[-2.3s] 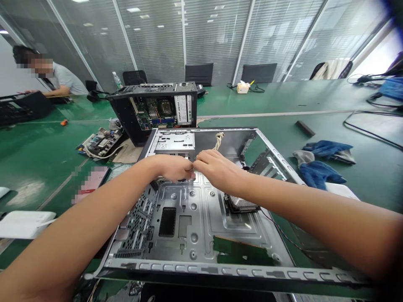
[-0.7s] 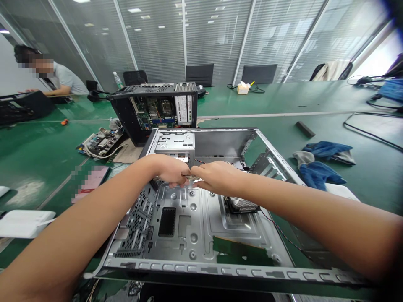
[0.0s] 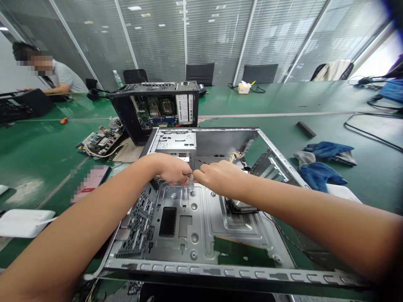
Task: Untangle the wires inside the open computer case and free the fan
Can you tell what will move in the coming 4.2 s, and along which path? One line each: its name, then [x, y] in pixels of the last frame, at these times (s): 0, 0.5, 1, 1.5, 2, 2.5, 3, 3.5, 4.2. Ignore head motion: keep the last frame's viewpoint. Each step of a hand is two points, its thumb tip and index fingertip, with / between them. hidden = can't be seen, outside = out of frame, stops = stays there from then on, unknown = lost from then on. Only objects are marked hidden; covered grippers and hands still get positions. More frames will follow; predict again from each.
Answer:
right hand: [204, 178]/[204, 179] [199, 182]/[198, 178] [200, 182]/[199, 180] [195, 182]/[200, 184] [197, 183]/[199, 179] [195, 182]/[198, 184] [196, 183]/[200, 183] [195, 183]/[196, 187] [195, 185]/[199, 185]

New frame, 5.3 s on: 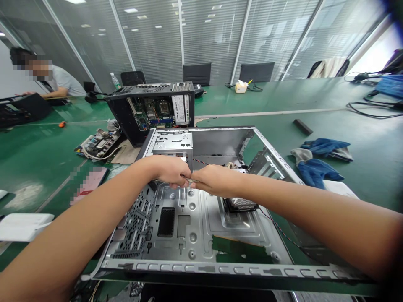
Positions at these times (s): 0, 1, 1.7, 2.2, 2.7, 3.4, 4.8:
left hand: [185, 186]/[182, 190] [185, 186]/[183, 190] [185, 184]/[182, 189] [184, 183]/[180, 189] [185, 183]/[182, 188] [180, 183]/[184, 190] [170, 184]/[176, 186]
right hand: [192, 186]/[195, 187] [191, 184]/[195, 189] [192, 181]/[194, 183] [192, 178]/[197, 180] [203, 177]/[196, 180] [191, 184]/[190, 179] [191, 182]/[194, 181]

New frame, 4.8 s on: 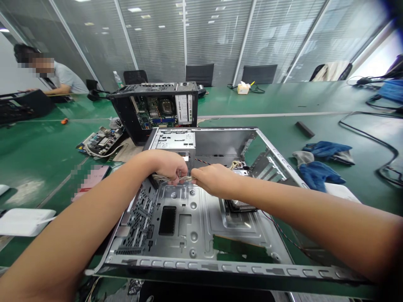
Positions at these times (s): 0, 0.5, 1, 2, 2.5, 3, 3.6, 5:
right hand: [193, 181]/[196, 180] [192, 184]/[198, 182] [197, 182]/[198, 183] [196, 186]/[197, 183] [191, 185]/[197, 187] [192, 187]/[198, 190] stops

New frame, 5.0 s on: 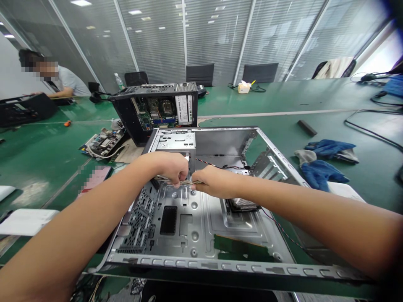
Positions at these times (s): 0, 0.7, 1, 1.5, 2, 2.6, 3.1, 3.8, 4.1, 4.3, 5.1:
right hand: [193, 187]/[199, 191] [193, 187]/[198, 189] [194, 188]/[199, 189] [195, 189]/[198, 187] [196, 189]/[199, 186] [196, 186]/[199, 184] [197, 187]/[199, 183] [199, 186]/[200, 182] stops

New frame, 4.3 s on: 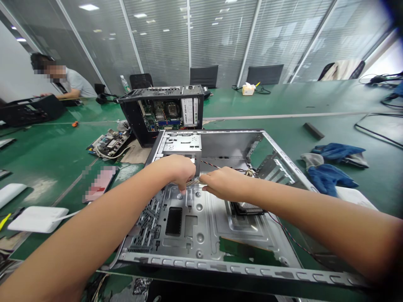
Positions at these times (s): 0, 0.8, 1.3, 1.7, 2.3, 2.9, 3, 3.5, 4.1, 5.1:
left hand: [182, 195]/[182, 185] [183, 194]/[184, 184] [183, 192]/[185, 184] [183, 193]/[184, 183] [187, 192]/[183, 189] [182, 188]/[176, 189] [182, 189]/[176, 187] [183, 193]/[183, 183] [186, 194]/[187, 198] [184, 192]/[184, 194]
right hand: [205, 189]/[208, 185] [205, 185]/[208, 183] [204, 185]/[207, 182] [204, 182]/[209, 184] [204, 180]/[208, 182] [205, 181]/[208, 182] [205, 182]/[208, 182] [208, 187]/[210, 186] [206, 185]/[216, 190] [202, 194]/[212, 200]

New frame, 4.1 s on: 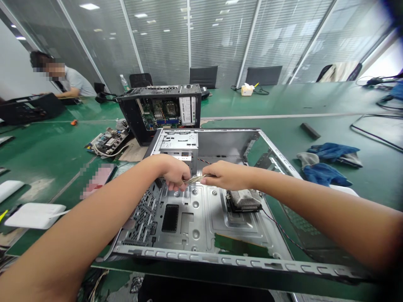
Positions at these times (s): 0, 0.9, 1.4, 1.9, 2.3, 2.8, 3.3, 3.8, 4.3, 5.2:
right hand: [201, 181]/[211, 186] [197, 189]/[207, 196] [196, 186]/[203, 190] [191, 180]/[202, 189] [190, 178]/[203, 188] [195, 178]/[203, 187] [197, 184]/[196, 174] [195, 186]/[202, 188] [191, 187]/[201, 195] [192, 185]/[205, 192]

